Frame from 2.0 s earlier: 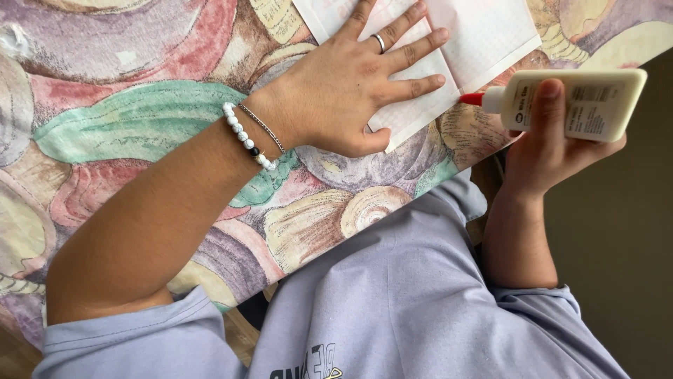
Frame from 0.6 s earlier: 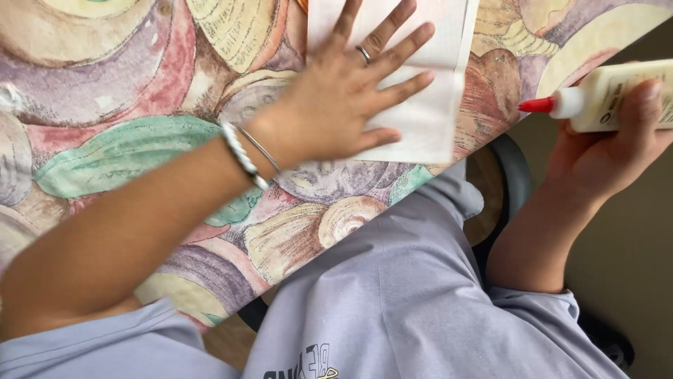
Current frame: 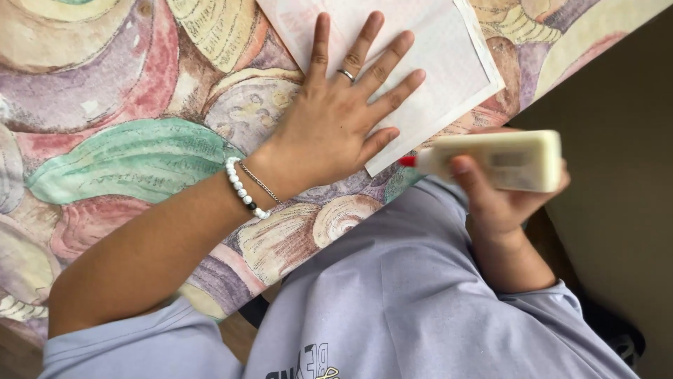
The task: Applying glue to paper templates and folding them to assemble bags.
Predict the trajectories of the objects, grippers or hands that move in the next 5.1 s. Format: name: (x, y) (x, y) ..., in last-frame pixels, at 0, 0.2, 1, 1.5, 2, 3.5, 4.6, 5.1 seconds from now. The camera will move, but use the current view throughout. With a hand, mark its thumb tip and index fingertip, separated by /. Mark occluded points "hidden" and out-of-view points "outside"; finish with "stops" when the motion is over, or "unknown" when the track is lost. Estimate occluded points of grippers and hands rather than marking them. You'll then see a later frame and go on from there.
white glue bottle with red nozzle: (490, 161) (459, 169) (477, 169) (501, 156) (511, 149) (606, 94) (628, 31) (628, 31)
orange and white paper bag template: (379, 53) (382, 60) (382, 63) (384, 62) (388, 61) (387, 63) (397, 85) (395, 87)
left hand: (401, 137)/(426, 74) (401, 145)/(432, 80) (381, 164)/(417, 103) (382, 164)/(419, 102) (382, 163)/(418, 103) (379, 164)/(417, 103) (391, 177)/(394, 156) (395, 177)/(394, 159)
right hand: (460, 160)/(539, 159) (432, 169)/(487, 164) (459, 159)/(537, 166) (489, 142)/(561, 156) (508, 131)/(573, 149) (619, 73)/(611, 76) (417, 69)/(459, 6) unknown

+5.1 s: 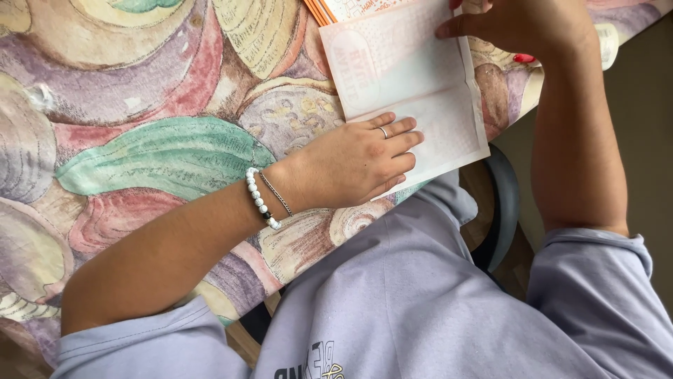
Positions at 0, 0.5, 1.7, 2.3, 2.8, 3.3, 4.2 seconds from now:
orange and white paper bag template: (405, 100) (409, 102) (454, 130) (445, 122) (443, 130) (460, 96) (447, 99)
left hand: (405, 178)/(403, 164) (405, 183)/(402, 164) (407, 109)/(407, 120) (415, 97)/(415, 71) (419, 110)/(423, 95) (398, 98)/(405, 84) (391, 54)/(377, 67)

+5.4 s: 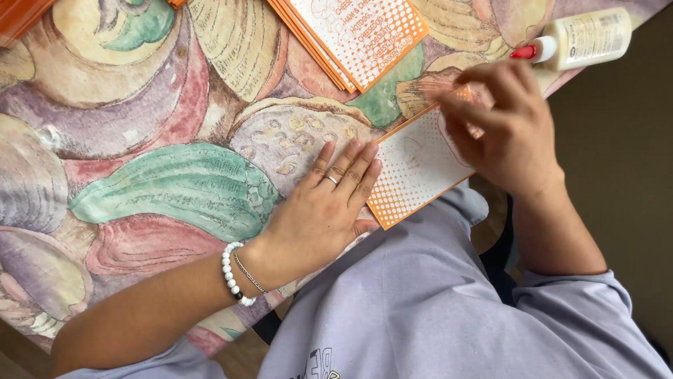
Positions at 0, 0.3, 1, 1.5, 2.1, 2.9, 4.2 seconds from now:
orange and white paper bag template: (423, 160) (411, 162) (429, 158) (611, 32) outside outside outside
orange and white paper bag template: (360, 23) (360, 23) (360, 23) (360, 23) (360, 23) (360, 23) (312, 44)
left hand: (381, 229)/(381, 159) (377, 230)/(377, 159) (383, 245)/(368, 180) (381, 225)/(378, 169) (367, 192)/(360, 123) (363, 156)/(345, 80) (329, 86)/(349, 45)
right hand: (446, 101)/(431, 94) (406, 143)/(388, 135) (523, 132)/(575, 78) outside outside (372, 66)/(401, 10) (367, 124)/(338, 87)

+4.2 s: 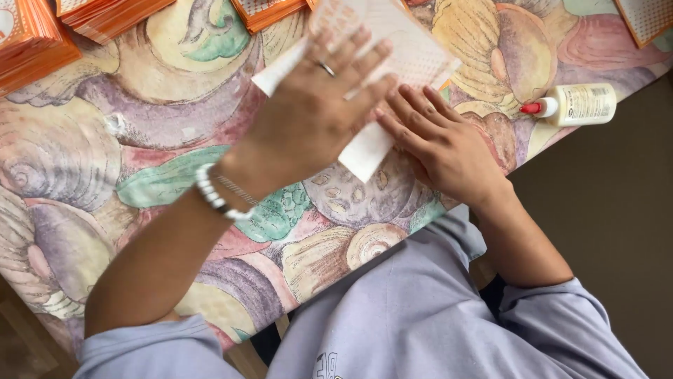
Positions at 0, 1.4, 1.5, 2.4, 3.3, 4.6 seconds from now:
white glue bottle with red nozzle: (577, 105) (603, 108) (605, 95) (487, 158) (432, 181) (453, 173)
orange and white paper bag template: (370, 72) (398, 98) stops
left hand: (377, 108)/(398, 77) (380, 155)/(408, 115) (380, 153)/(408, 115) (370, 147)/(413, 129) (386, 179)/(413, 134) (387, 178)/(413, 133)
right hand: (398, 146)/(378, 111) (611, 108)/(628, 113) (629, 84)/(625, 99) (464, 161)/(486, 140) (415, 179)/(432, 161) (437, 175)/(467, 166)

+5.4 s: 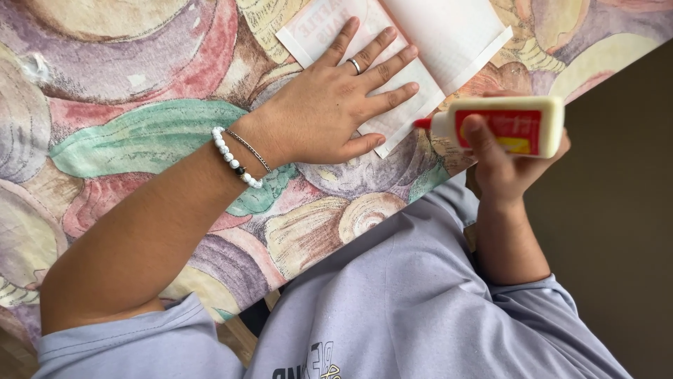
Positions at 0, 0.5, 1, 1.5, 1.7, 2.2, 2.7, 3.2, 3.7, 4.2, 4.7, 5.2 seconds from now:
white glue bottle with red nozzle: (498, 126) (488, 135) (473, 148) (624, 97) (639, 120) (482, 174) (463, 180) (455, 186) (474, 174) (473, 173) (495, 165) (523, 143)
orange and white paper bag template: (403, 41) (403, 43) (403, 44) (347, 79) (351, 77) (376, 74) stops
left hand: (385, 142)/(417, 88) (384, 141)/(416, 85) (385, 142)/(417, 87) (369, 106)/(393, 100) (373, 170)/(412, 117) (358, 171)/(392, 135) (365, 178)/(390, 136) stops
right hand: (469, 114)/(489, 107) (464, 129)/(524, 132) (445, 142)/(473, 131) (663, 110)/(603, 79) (672, 129)/(647, 90) (454, 171)/(470, 158) (437, 170)/(501, 166) (430, 174)/(450, 162) (450, 160)/(470, 152) (451, 165)/(511, 168) (472, 155)/(534, 162) (508, 127)/(537, 119)

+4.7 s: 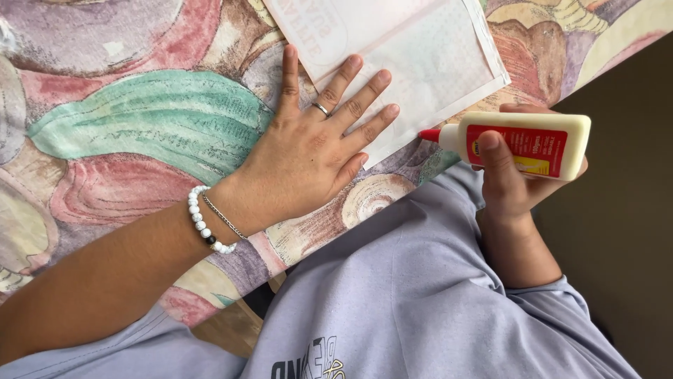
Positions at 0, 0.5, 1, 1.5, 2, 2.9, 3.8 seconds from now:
white glue bottle with red nozzle: (516, 144) (550, 118) (609, 88) (626, 69) (668, 51) stops
orange and white paper bag template: (388, 45) (383, 43) (382, 46) (382, 56) (404, 75) (412, 183) (421, 105)
left hand: (370, 157)/(400, 110) (369, 158)/(399, 110) (369, 158)/(399, 111) (368, 165)/(396, 125) (361, 173)/(391, 154) (376, 118)/(403, 152) (376, 120)/(353, 119)
right hand: (490, 132)/(562, 140) (532, 100)/(567, 90) (609, 70)/(652, 62) (628, 50)/(653, 31) (501, 24)/outside (479, 133)/(439, 149) (486, 67)/outside

